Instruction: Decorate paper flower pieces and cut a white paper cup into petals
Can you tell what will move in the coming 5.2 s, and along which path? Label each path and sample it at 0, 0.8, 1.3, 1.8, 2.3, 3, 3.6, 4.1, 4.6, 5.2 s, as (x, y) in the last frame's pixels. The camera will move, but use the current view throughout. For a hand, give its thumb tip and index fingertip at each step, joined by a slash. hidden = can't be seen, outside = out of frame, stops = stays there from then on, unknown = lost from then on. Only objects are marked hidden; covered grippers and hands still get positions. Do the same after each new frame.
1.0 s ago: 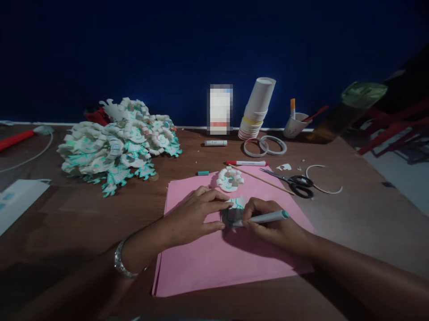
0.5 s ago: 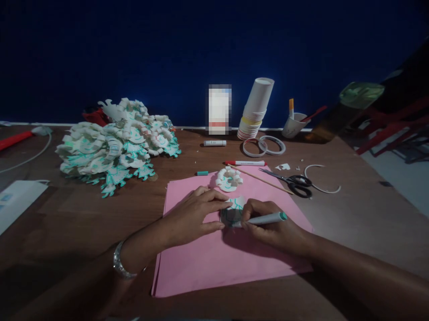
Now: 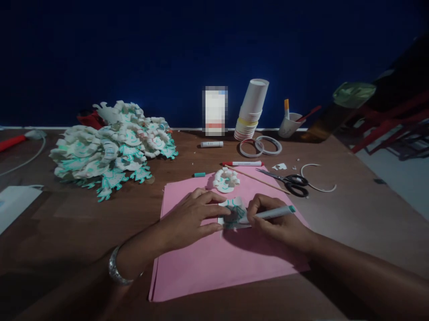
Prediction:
white marker with teal end: (269, 214) (270, 224) (269, 226) (270, 227) (272, 225) stops
right hand: (249, 218)/(254, 223) (250, 223)/(254, 226) (250, 225)/(253, 228) (250, 226)/(254, 229) (253, 228)/(257, 231) (256, 226)/(261, 229) (252, 223)/(255, 225) (252, 226)/(258, 229) (255, 227)/(259, 228) (256, 227)/(260, 229)

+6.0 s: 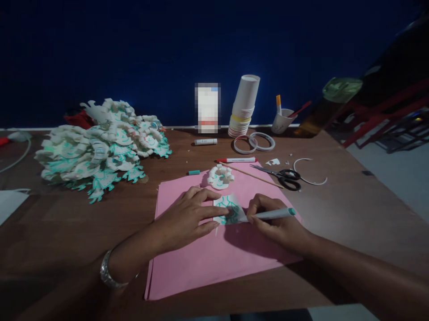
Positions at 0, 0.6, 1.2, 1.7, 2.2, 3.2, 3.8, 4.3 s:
white marker with teal end: (269, 214) (267, 217) (265, 219) (268, 217) (270, 215) (270, 207) (261, 217) (268, 218)
left hand: (215, 223)/(231, 216) (215, 223)/(232, 215) (215, 223)/(231, 216) (216, 223)/(232, 214) (216, 223)/(232, 215) (216, 222)/(230, 214) (216, 222)/(227, 195) (218, 212)/(214, 210)
right hand: (248, 217)/(254, 221) (249, 222)/(253, 224) (251, 226)/(251, 227) (253, 224)/(254, 224) (250, 218)/(254, 221) (250, 204)/(249, 207) (245, 210)/(242, 207) (246, 209)/(246, 204)

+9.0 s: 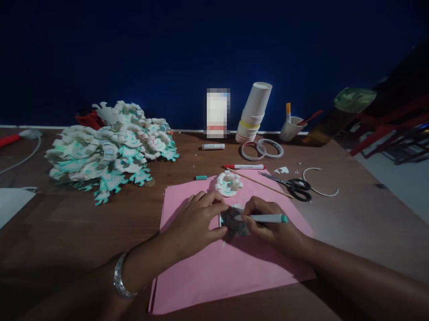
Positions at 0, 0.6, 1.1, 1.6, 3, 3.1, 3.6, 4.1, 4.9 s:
white marker with teal end: (261, 218) (259, 216) (263, 215) (268, 217) stops
right hand: (242, 216)/(248, 221) (241, 215)/(245, 219) (244, 213)/(250, 219) (250, 215)/(253, 220) stops

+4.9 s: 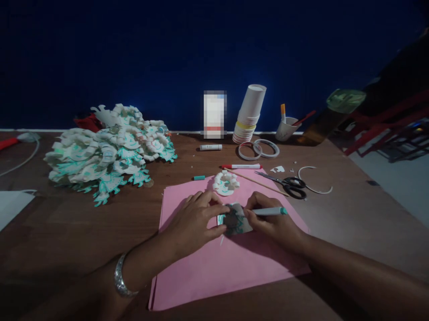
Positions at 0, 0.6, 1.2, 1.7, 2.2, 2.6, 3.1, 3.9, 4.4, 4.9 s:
white marker with teal end: (263, 211) (266, 203) (271, 204) (263, 190) (251, 175) (246, 179) stops
white paper piece with teal drawing: (233, 220) (232, 218) (232, 208) (214, 211) (212, 207) (212, 207) (210, 202) (214, 188) (216, 194) (216, 194)
black-handled scissors: (288, 185) (288, 185) (288, 185) (288, 185) (288, 185) (288, 185) (277, 182) (256, 206) (249, 211) (251, 215)
left hand: (224, 227)/(233, 213) (223, 226)/(225, 197) (223, 216)/(218, 187) (218, 209)/(215, 207) (217, 206)/(217, 200) (216, 204)/(213, 203) (216, 200)/(214, 191) (214, 185)/(215, 183) (215, 192)/(217, 191) (216, 192)/(216, 190)
right hand: (245, 211)/(250, 217) (246, 201)/(246, 200) (245, 202)/(248, 198) (265, 193)/(248, 185) (253, 184)/(243, 177) (255, 177)/(246, 168) (297, 183)/(286, 181) (247, 216)/(236, 197) (246, 226)/(240, 227) (251, 224)/(241, 229)

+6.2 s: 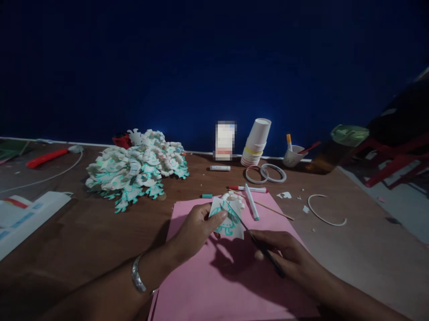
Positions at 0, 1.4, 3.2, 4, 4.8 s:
white paper piece with teal drawing: (227, 218) (229, 225) (230, 226) (234, 228) (238, 233)
left hand: (228, 212)/(229, 223) (233, 218)/(232, 231) (231, 213)/(235, 230) (234, 213)/(234, 232) (237, 218)/(239, 234)
right hand: (254, 249)/(246, 256) (252, 252)/(247, 261) (248, 251)/(248, 256) (250, 247)/(254, 263) (249, 257)/(252, 261)

